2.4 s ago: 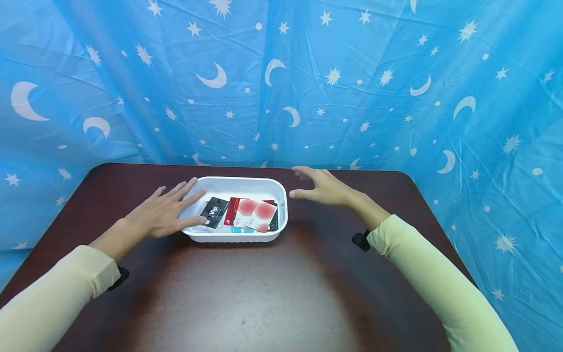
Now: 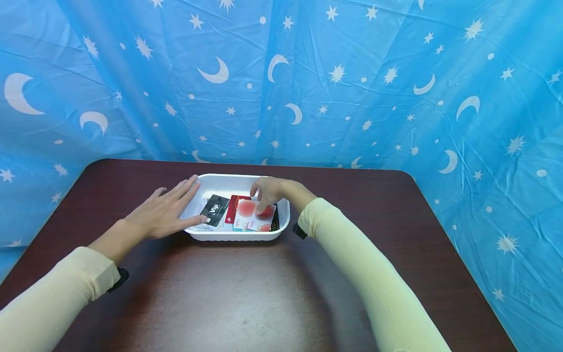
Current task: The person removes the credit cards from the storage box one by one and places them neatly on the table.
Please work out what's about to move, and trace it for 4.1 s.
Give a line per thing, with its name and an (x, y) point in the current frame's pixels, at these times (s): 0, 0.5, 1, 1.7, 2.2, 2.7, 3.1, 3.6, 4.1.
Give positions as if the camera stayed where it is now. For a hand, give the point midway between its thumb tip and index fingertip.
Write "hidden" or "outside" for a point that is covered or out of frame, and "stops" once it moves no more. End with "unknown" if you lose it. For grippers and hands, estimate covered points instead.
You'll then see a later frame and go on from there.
white card with red circle: (262, 216) (262, 219) (261, 220) (261, 220) (261, 220) (261, 218) (261, 218) (262, 218) (277, 195)
right hand: (247, 205) (244, 209) (245, 207) (243, 207) (243, 212) (246, 209) (247, 208) (250, 205) (272, 178)

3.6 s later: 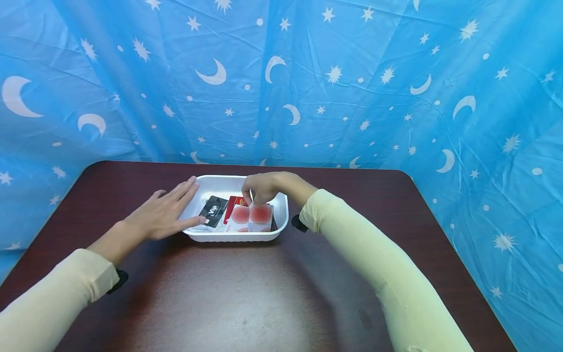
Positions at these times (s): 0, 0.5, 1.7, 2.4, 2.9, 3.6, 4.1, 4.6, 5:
white card with red circle: (260, 218) (275, 195) (311, 175) (313, 190) stops
right hand: (249, 205) (270, 178) (315, 165) (317, 183) (317, 187) (317, 188) (317, 192) (315, 193) (314, 183)

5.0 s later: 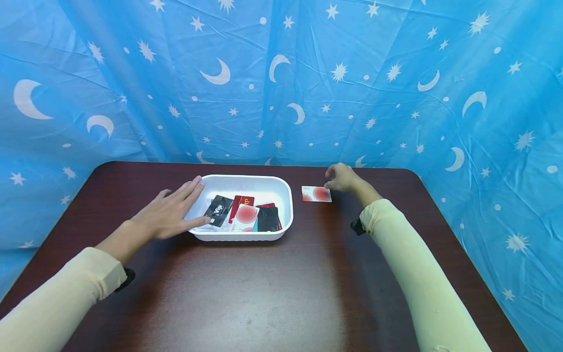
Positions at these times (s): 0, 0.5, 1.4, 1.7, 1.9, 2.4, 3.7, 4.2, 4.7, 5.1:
right hand: (319, 182) (291, 169) (243, 193) (237, 197) (235, 201) (229, 206) (232, 211) (232, 209) stops

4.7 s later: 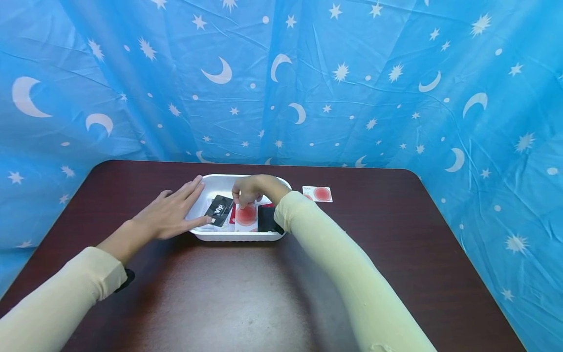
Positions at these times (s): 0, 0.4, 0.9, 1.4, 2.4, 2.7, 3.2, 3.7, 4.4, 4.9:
white card with red circle: (246, 218) (247, 217) (252, 218) (258, 207) (315, 165) (327, 169) (341, 177) (351, 183) (349, 192) (346, 193)
right hand: (234, 207) (236, 208) (244, 206) (261, 195) (323, 158) (334, 161) (347, 169) (356, 176) (354, 188) (352, 189)

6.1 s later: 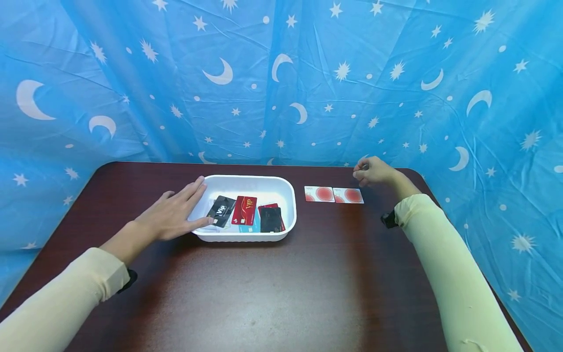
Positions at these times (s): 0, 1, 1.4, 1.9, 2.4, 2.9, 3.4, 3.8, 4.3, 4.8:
right hand: (348, 175) (278, 176) (264, 189) (260, 202) (255, 206) (253, 208) (250, 211) (251, 212) stops

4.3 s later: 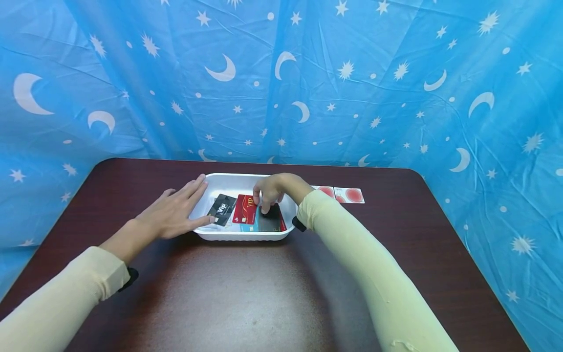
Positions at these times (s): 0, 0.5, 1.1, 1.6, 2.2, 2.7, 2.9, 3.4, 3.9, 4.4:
black VIP chip card: (269, 218) (270, 218) (269, 212) (273, 194) (289, 182) (310, 179) (319, 183) (327, 197) (328, 207) (326, 209)
right hand: (253, 210) (255, 208) (260, 197) (278, 184) (300, 178) (321, 174) (328, 178) (335, 191) (335, 200) (332, 204)

